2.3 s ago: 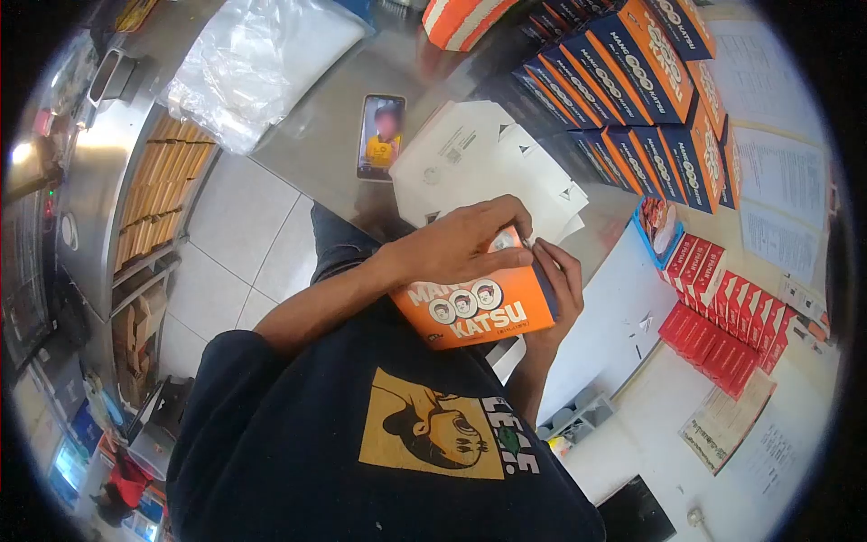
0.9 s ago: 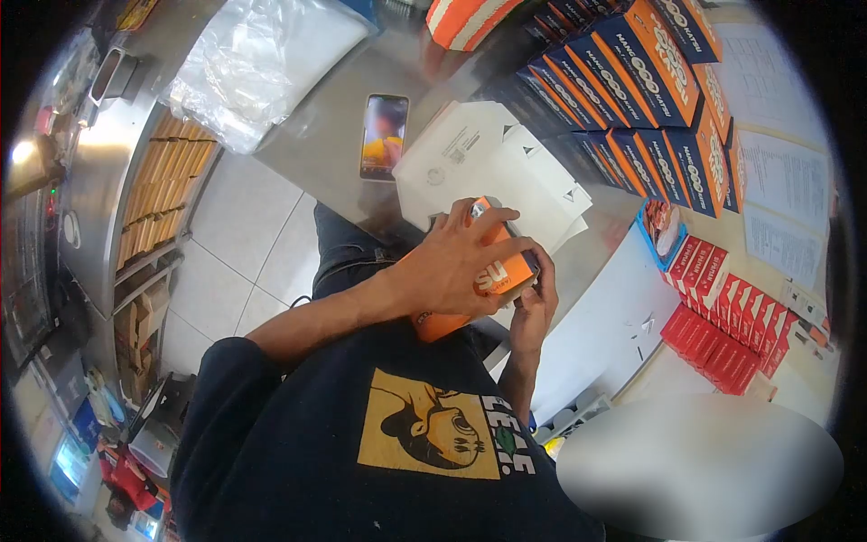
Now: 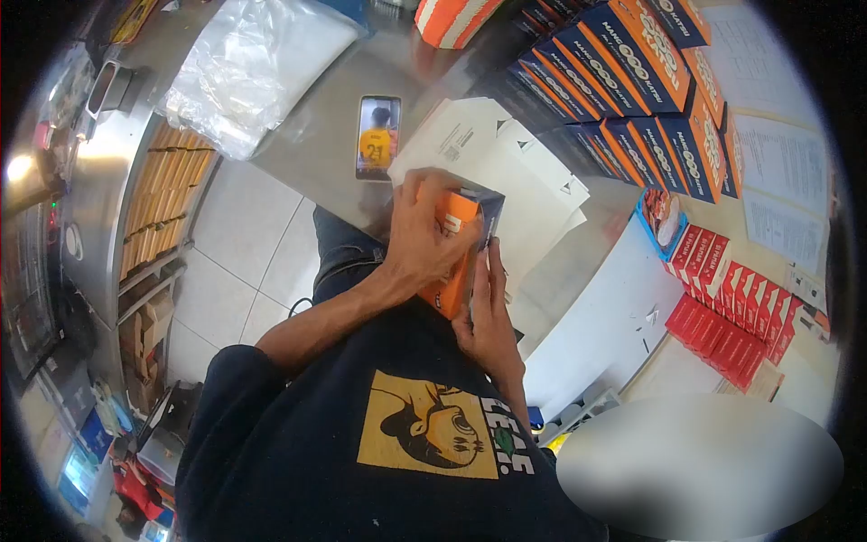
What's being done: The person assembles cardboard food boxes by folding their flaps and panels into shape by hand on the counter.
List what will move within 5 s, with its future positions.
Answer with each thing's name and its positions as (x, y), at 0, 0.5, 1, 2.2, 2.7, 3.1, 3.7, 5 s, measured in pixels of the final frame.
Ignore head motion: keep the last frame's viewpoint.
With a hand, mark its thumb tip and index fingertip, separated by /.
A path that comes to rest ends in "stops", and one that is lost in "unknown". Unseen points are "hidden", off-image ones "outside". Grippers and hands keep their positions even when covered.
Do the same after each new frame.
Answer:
orange and navy cardboard food box: (458, 252) (466, 270) (471, 311) (754, 229) (727, 89) (714, 75) (720, 82) (720, 82)
orange and navy cardboard food box: (493, 168) (493, 168) (493, 168) (493, 168) (493, 168) (493, 168) (493, 168) (484, 185)
left hand: (468, 220)/(453, 187) (473, 229)/(446, 198) (501, 231)/(497, 265) (470, 286)/(493, 252) (478, 266)/(488, 248) (473, 264)/(488, 244) (485, 252)/(485, 242) (483, 271)/(494, 247)
right hand: (464, 313)/(483, 250) (508, 290)/(519, 263) (565, 371)/(527, 305) (730, 266)/(766, 274) (730, 115)/(754, 105) (725, 104)/(737, 90) (495, 285)/(510, 258) (536, 262)/(534, 261)

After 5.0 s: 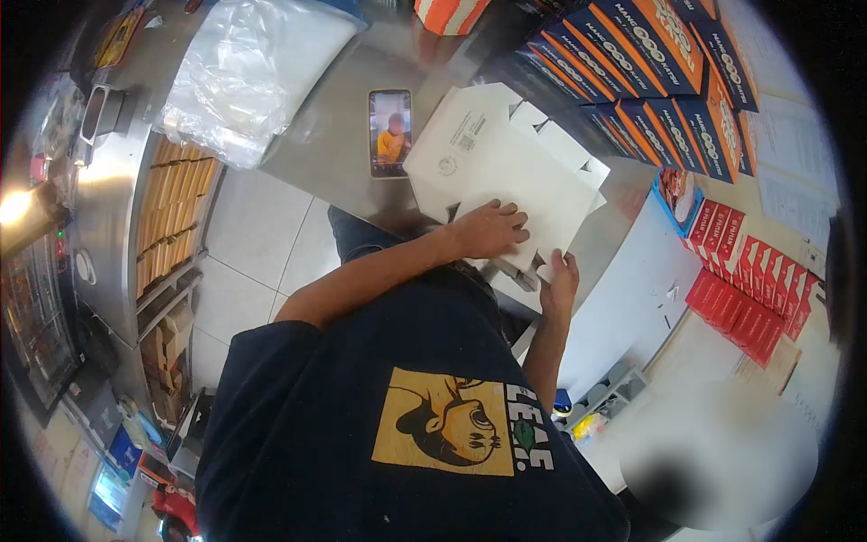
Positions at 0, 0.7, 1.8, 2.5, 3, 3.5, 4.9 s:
orange and navy cardboard food box: (505, 176) (504, 172) (517, 184) (556, 208) (522, 201) (522, 190) (537, 203)
left hand: (508, 261)/(518, 237) (541, 221)/(534, 214) (533, 205)/(536, 195) (525, 281)/(528, 228) (594, 212)/(573, 197) (582, 201)/(568, 200) (550, 246)/(544, 243)
right hand: (559, 248)/(557, 247) (568, 266)/(581, 253) (581, 253)/(583, 268) (600, 238)/(606, 240) (576, 251)/(590, 229) (567, 241)/(581, 216) (558, 242)/(551, 245)

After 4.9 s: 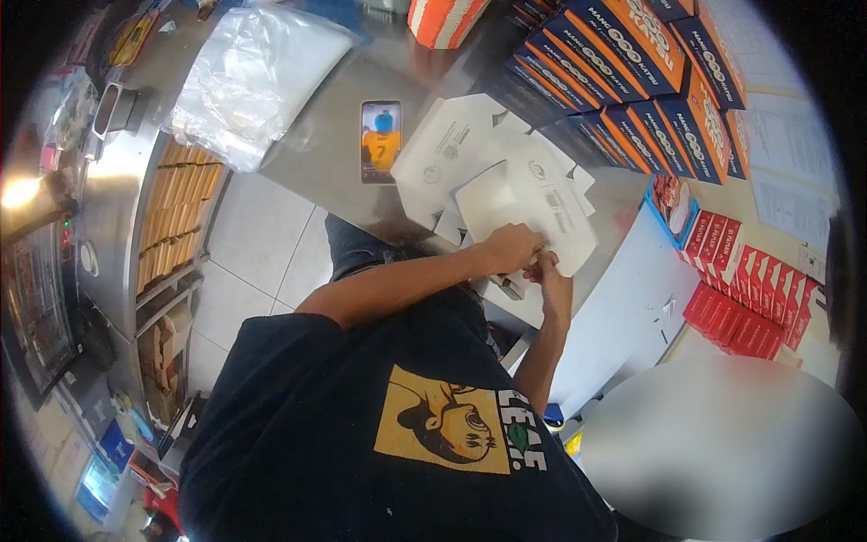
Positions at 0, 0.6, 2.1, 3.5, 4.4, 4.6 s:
orange and navy cardboard food box: (522, 210) (500, 210) (525, 199) (528, 194) (481, 262) (481, 265)
left hand: (535, 252)/(530, 250) (586, 203)/(572, 200) (498, 204)/(497, 163) (509, 179)/(483, 139) (507, 270)/(521, 207) (508, 277)/(518, 210)
right hand: (543, 248)/(537, 253) (558, 210)/(561, 192) (555, 226)/(555, 218) (557, 230)/(564, 215) (520, 254)/(528, 224) (516, 252)/(524, 224)

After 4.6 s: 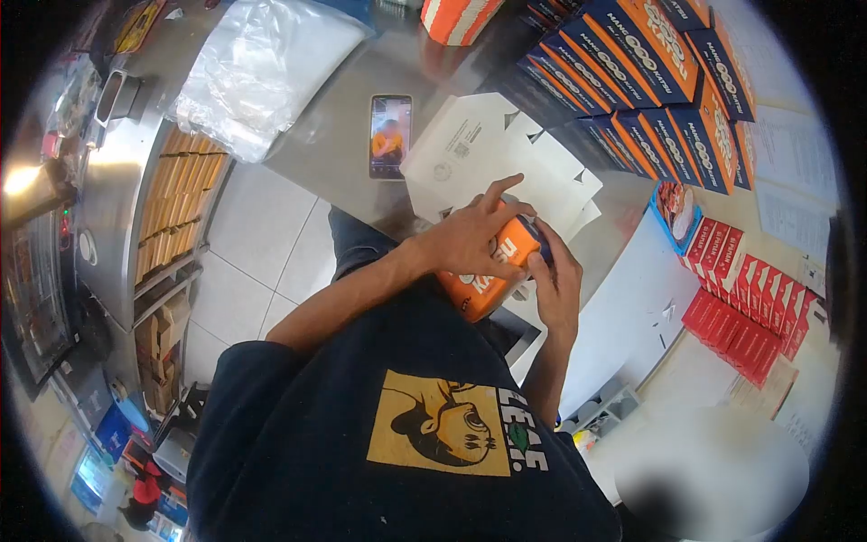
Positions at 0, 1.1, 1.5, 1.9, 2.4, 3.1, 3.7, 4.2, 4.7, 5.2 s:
orange and navy cardboard food box: (493, 266) (550, 247) (778, 247) (759, 163) stops
orange and navy cardboard food box: (501, 163) (501, 163) (501, 163) (501, 163) (501, 163) (495, 180) (501, 190) (502, 203) (538, 224) (563, 213)
left hand: (517, 278)/(529, 212) (547, 257)/(551, 178) (509, 271)/(529, 235) (496, 262)/(504, 246) (510, 245)/(498, 236) (519, 256)/(515, 253) (552, 243)/(539, 239) (516, 226)/(515, 215) (546, 251)/(560, 245) (538, 287)/(551, 241)
right hand: (527, 254)/(534, 226) (601, 246)/(601, 224) (768, 304)/(766, 281) (785, 207)/(769, 200) (622, 254)/(626, 242) (532, 283)/(536, 268) (547, 264)/(555, 262) (558, 263)/(560, 263) (564, 269)/(569, 285) (560, 252)/(569, 243)

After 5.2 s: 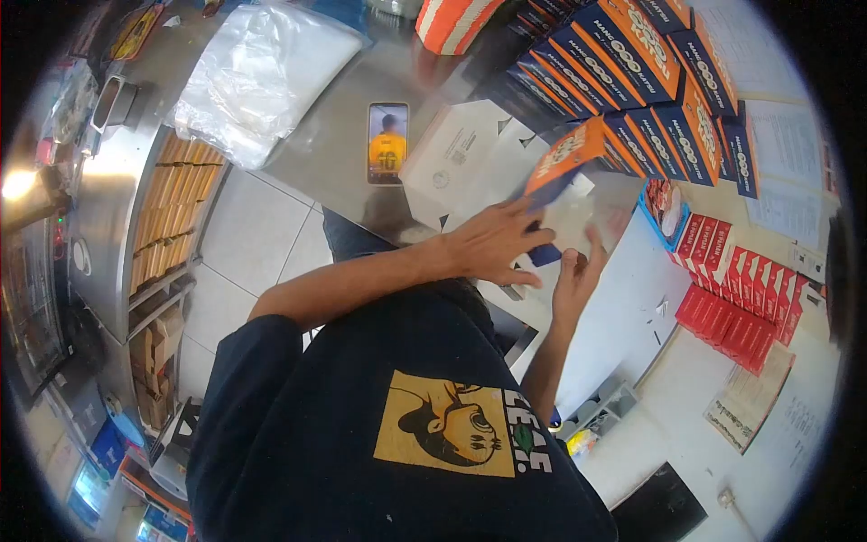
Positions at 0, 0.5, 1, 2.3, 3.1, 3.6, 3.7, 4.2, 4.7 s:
orange and navy cardboard food box: (562, 201) (537, 216) (518, 203) (513, 207) (516, 206) (524, 233) (524, 236) (519, 229) (526, 205)
left hand: (537, 280)/(547, 236) (557, 241)/(555, 196) (578, 212)/(568, 214) (530, 249)/(528, 243) (549, 213)/(529, 216) (563, 191)/(544, 176) (561, 196)/(541, 185) (541, 206)/(542, 201) (507, 193)/(496, 163)
right hand: (555, 247)/(563, 239) (574, 254)/(590, 239) (556, 251)/(574, 229) (540, 240)/(531, 251) (577, 192)/(583, 190) (591, 215)/(594, 204) (586, 218)/(592, 210) (568, 221)/(581, 227) (552, 232)/(549, 225)

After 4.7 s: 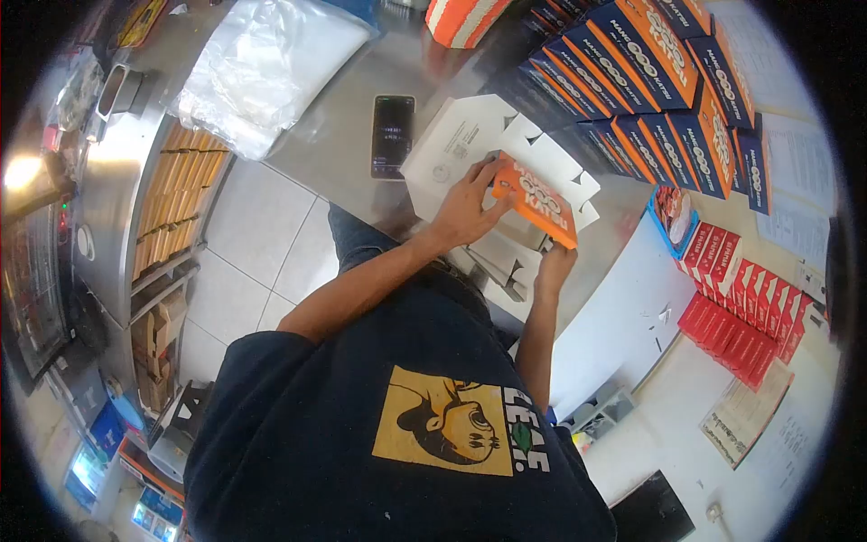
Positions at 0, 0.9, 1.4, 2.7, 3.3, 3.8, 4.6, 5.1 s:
orange and navy cardboard food box: (532, 206) (514, 203) (522, 203) (492, 255) (523, 232) (551, 247) (673, 58) (669, 56)
left hand: (512, 195)/(502, 163) (485, 164)/(476, 127) (503, 199)/(491, 153) (517, 289)/(536, 215) (525, 258)/(505, 178) (555, 252)/(571, 181) (481, 263)/(498, 239) (481, 261)/(495, 239)
right hand: (557, 235)/(555, 227) (543, 230)/(551, 221) (539, 241)/(550, 227) (536, 238)/(540, 214) (544, 231)/(568, 219) (637, 253)/(640, 236) (734, 99)/(722, 108) (774, 184)/(786, 226)

